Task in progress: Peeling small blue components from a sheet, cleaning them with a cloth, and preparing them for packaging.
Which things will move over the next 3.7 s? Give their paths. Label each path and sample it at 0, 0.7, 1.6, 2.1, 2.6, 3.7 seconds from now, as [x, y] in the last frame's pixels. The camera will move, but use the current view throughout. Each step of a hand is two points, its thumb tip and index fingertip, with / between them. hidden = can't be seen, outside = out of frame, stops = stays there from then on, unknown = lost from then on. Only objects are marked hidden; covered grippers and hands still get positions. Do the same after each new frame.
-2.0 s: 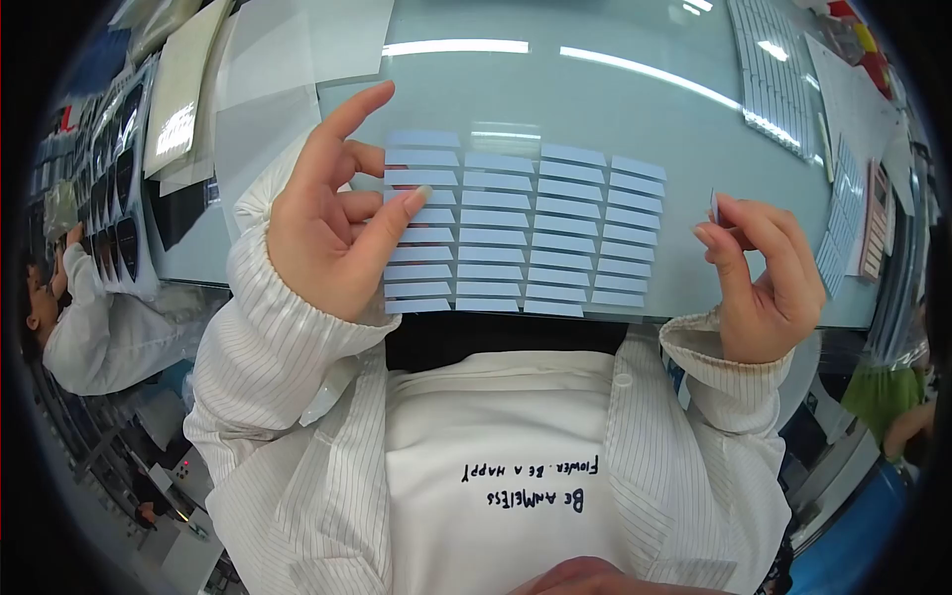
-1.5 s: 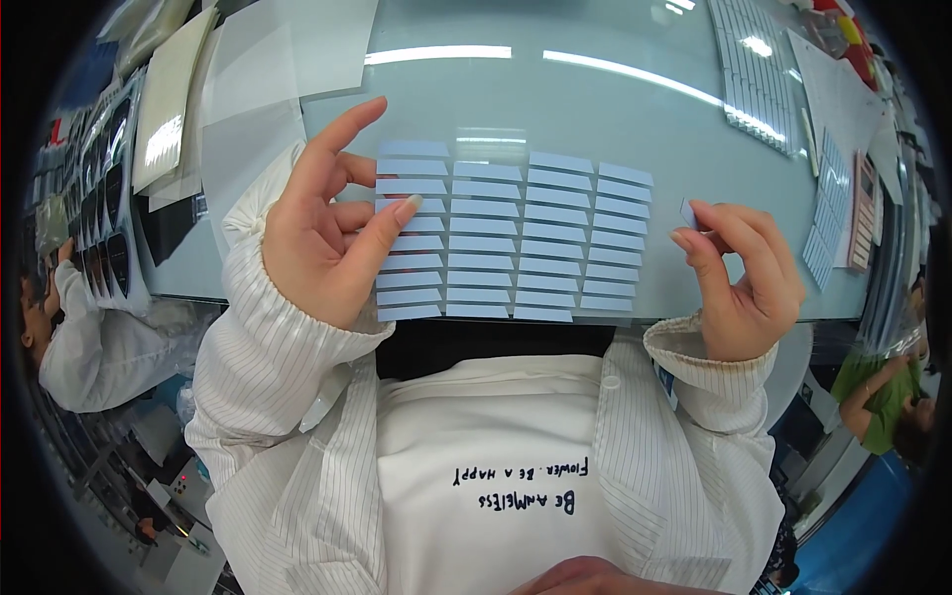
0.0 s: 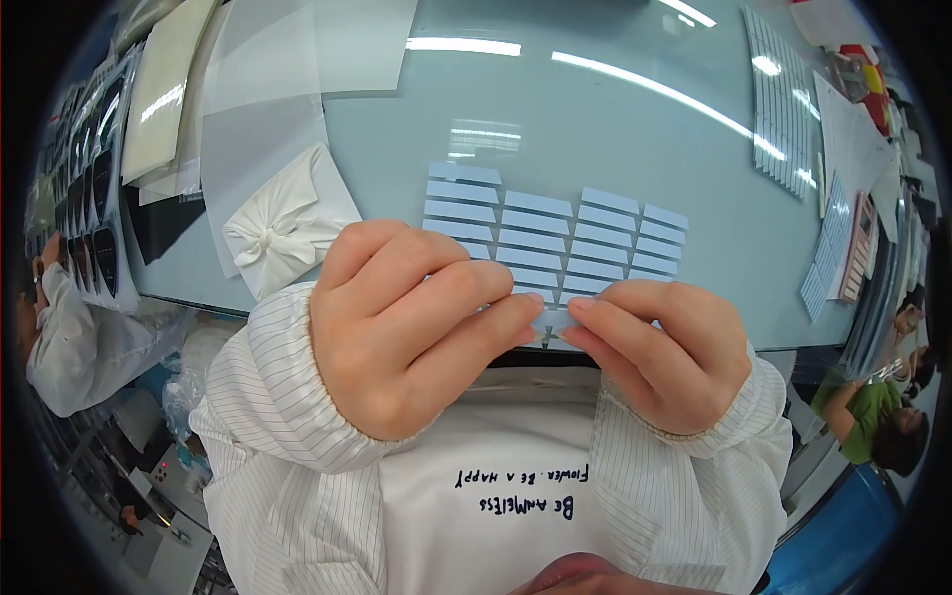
large clear sheet of blue strips: [567, 254] [507, 280] stops
small blue strip: [555, 318] [566, 205] [545, 209] [545, 211] hidden [544, 209]
left hand: [492, 337]/[517, 300] [472, 273]/[490, 208] [476, 276]/[486, 216] [469, 268]/[474, 213] [470, 268]/[476, 213] [472, 266]/[485, 212]
right hand: [583, 339]/[583, 309] [597, 225]/[600, 195] [579, 229]/[576, 194] [580, 229]/[577, 194] unknown

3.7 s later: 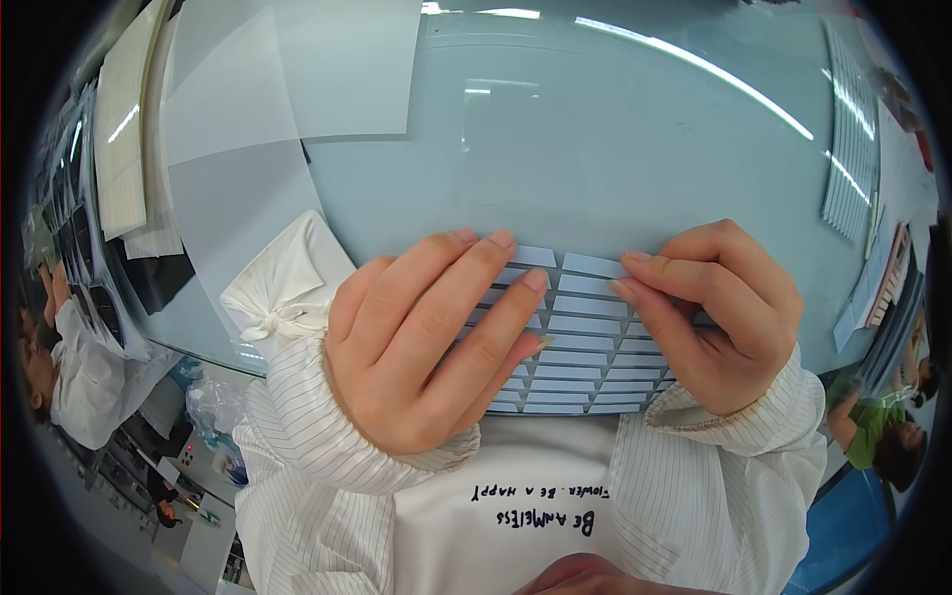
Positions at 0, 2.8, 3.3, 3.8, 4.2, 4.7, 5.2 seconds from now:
left hand: [509, 325]/[526, 280] [503, 325]/[536, 273] [507, 326]/[539, 272] [507, 326]/[537, 272] [506, 326]/[537, 268] [488, 321]/[548, 268] [505, 324]/[544, 261]

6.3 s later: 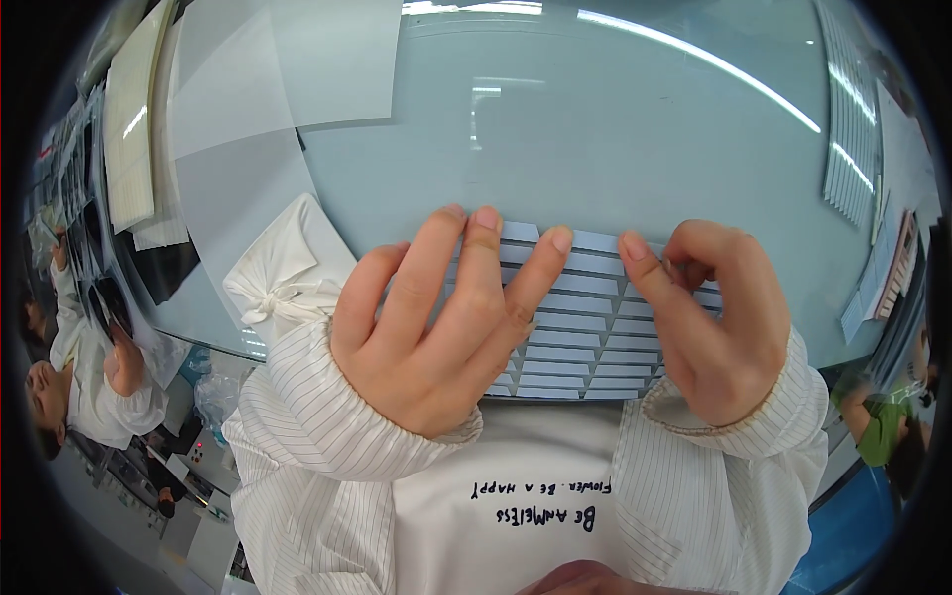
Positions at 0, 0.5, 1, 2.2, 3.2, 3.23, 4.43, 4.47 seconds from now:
large clear sheet of blue strips: [531, 312] [531, 312] [602, 305] [636, 296] [655, 283] [656, 281] [691, 305] [691, 305]
small blue strip: [588, 241] [589, 234] [589, 234] [691, 228] [743, 232] [743, 232] hidden hidden
left hand: [487, 309]/[541, 237] [485, 310]/[530, 224] [556, 399]/[559, 296] [558, 353]/[588, 289] [574, 281]/[643, 223] [575, 279]/[646, 220] [815, 323]/[797, 284] [827, 314]/[804, 283]
right hand: [673, 289]/[637, 244] [708, 271]/[692, 222] [719, 325]/[745, 262] [697, 344]/[727, 305] [661, 320]/[687, 255] [661, 316]/[686, 251] [836, 310]/[846, 299] [836, 310]/[846, 299]

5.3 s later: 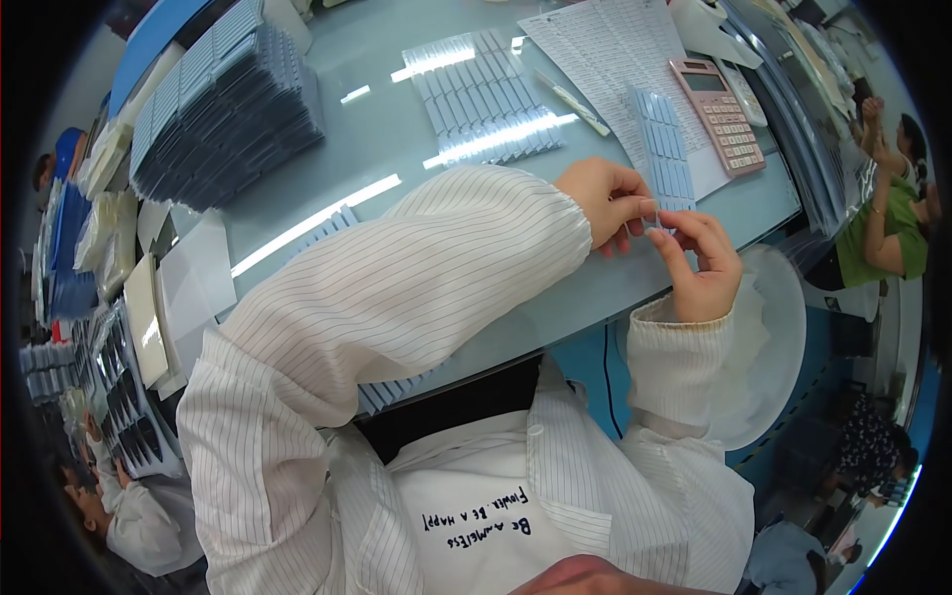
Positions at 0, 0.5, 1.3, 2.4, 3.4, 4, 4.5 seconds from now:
small blue strip: [660, 217] [664, 215] [671, 211] [468, 317] [373, 404] [371, 419] [355, 379]
left hand: [652, 202]/[644, 220] [651, 206]/[652, 211] [633, 206]/[634, 214] [319, 363]/[318, 321] [355, 424]/[339, 399] [359, 433]/[347, 429] [344, 403]/[334, 404]
right hand: [653, 238]/[661, 212] [663, 231]/[663, 213] [679, 226]/[670, 212] [494, 341]/[482, 317] [412, 401]/[384, 395] [404, 416]/[364, 401] [358, 389]/[344, 364]

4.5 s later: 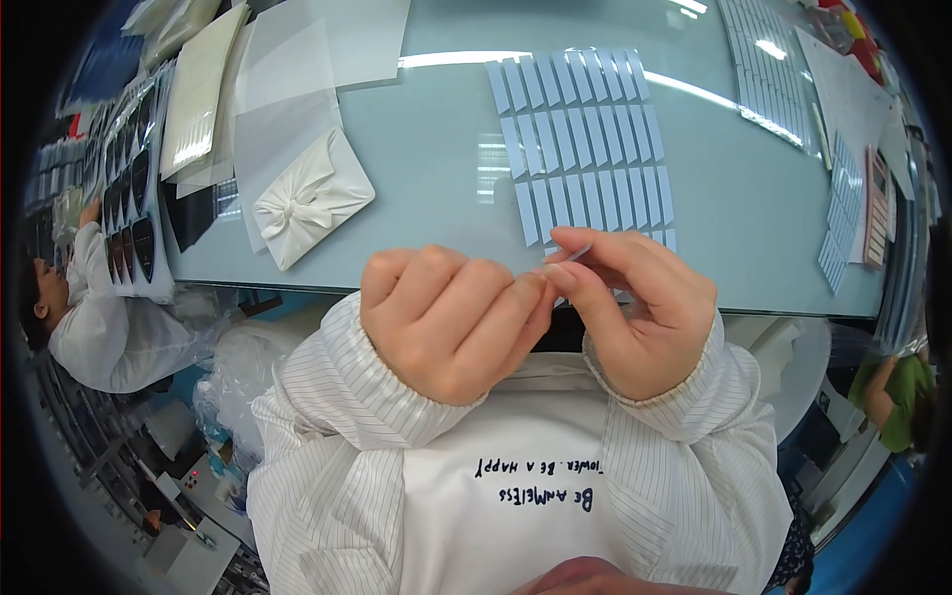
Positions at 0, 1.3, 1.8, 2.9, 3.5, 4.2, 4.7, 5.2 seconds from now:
large clear sheet of blue strips: [586, 173] [554, 196] [552, 179] [556, 196] stops
small blue strip: [653, 132] [558, 116] [531, 106] stops
small blue strip: [568, 256] [650, 239] [626, 263] [635, 318] [639, 290] stops
left hand: [521, 279]/[519, 278] [510, 254]/[520, 154] [533, 249]/[550, 167] [588, 330]/[615, 285] [572, 295]/[597, 275] [570, 295]/[598, 277] [586, 306]/[604, 283] [593, 313]/[604, 284]
right hand: [567, 271]/[563, 231] [666, 259]/[680, 234] [652, 285]/[663, 256] [649, 334]/[662, 305] [661, 305]/[666, 281] unknown

